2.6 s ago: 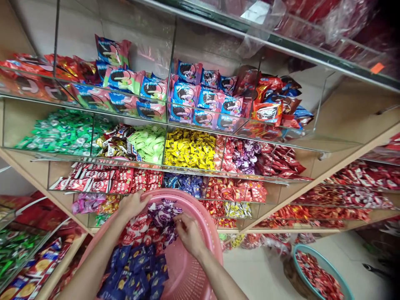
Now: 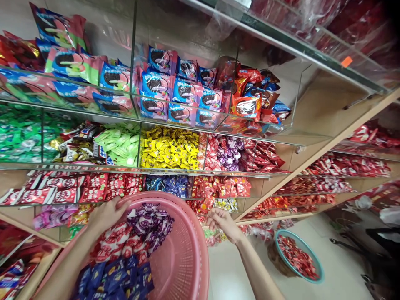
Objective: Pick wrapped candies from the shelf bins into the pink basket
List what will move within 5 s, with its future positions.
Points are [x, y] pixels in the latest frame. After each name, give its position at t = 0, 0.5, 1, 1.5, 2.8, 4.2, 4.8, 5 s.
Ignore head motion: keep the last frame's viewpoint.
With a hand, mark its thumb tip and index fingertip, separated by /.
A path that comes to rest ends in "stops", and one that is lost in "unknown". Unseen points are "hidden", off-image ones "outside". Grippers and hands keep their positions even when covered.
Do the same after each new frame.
left hand: [130, 201]/[121, 200] [129, 200]/[121, 199] [130, 201]/[121, 200] [129, 202]/[121, 204] [130, 204]/[122, 204] [129, 204]/[121, 204] [132, 213]/[123, 212] [143, 209]/[133, 207]
right hand: [210, 212]/[209, 217] [250, 196]/[250, 196] [245, 193]/[244, 200] [175, 192]/[174, 189] [107, 284]/[107, 256] [188, 281]/[188, 267] outside/[196, 280] [204, 296]/[210, 275]

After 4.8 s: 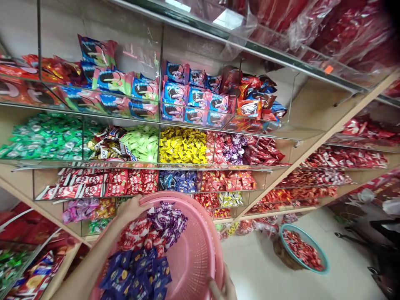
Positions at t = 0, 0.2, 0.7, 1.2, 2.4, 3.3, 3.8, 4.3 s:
red candy packet: hidden hidden hidden hidden hidden hidden [240, 214] [236, 223]
left hand: [152, 203]/[142, 204] [161, 200]/[151, 199] [194, 199]/[182, 199] [204, 203]/[190, 204] [200, 203]/[189, 206] stops
right hand: [210, 270]/[212, 257] [221, 267]/[223, 253] unknown

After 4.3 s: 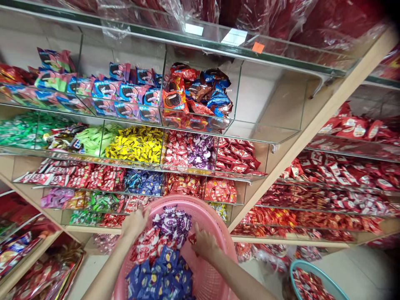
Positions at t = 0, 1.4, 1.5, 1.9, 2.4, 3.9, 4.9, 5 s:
red candy packet: [193, 239] [198, 243] [198, 244] [198, 243] [199, 244] stops
red candy packet: hidden hidden hidden [191, 190] [199, 222] [196, 234] stops
red candy packet: hidden hidden hidden hidden hidden [187, 181] [187, 247] [188, 247]

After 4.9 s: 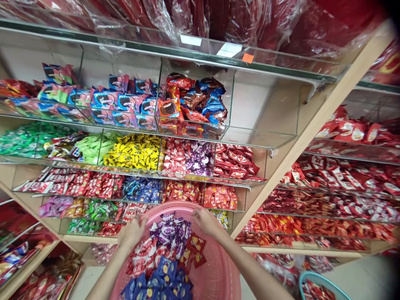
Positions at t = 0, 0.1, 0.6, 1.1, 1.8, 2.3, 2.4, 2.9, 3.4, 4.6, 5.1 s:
red candy packet: hidden hidden hidden [193, 195] [189, 215] [186, 216] [187, 223] [194, 263] [192, 264] hidden hidden
right hand: [197, 218]/[194, 218] [195, 208]/[192, 206] [189, 198]/[190, 192] [193, 197]/[194, 189] [187, 216]/[187, 208] [188, 218]/[187, 219] [187, 224]/[190, 224] [198, 276]/[201, 266] [196, 267]/[195, 258] [183, 193]/[191, 185] [187, 189]/[193, 186]

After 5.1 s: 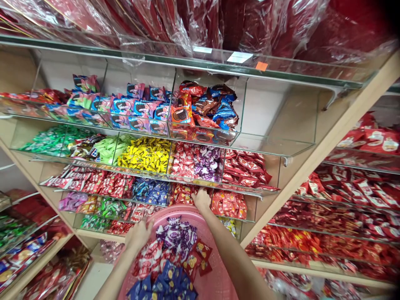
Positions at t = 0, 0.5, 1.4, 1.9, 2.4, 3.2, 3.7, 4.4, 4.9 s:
red candy packet: [194, 193] [195, 220] [194, 253] [194, 257] hidden hidden hidden hidden hidden
red candy packet: hidden hidden hidden hidden hidden [205, 198] [199, 216] [197, 237] hidden
right hand: [194, 193]/[200, 190] [197, 225]/[196, 215] [196, 256]/[198, 252] [202, 248]/[202, 252] unknown

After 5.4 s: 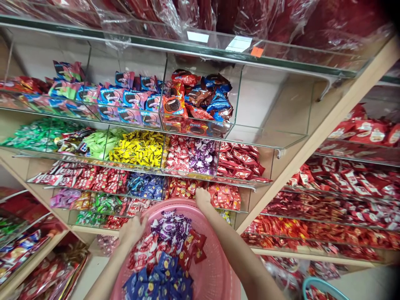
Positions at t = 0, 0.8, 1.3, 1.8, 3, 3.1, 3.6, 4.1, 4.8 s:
red candy packet: hidden [193, 206] [190, 240] hidden hidden hidden hidden hidden hidden
red candy packet: hidden hidden hidden hidden [197, 192] [195, 193] [200, 248] [199, 244] [198, 239]

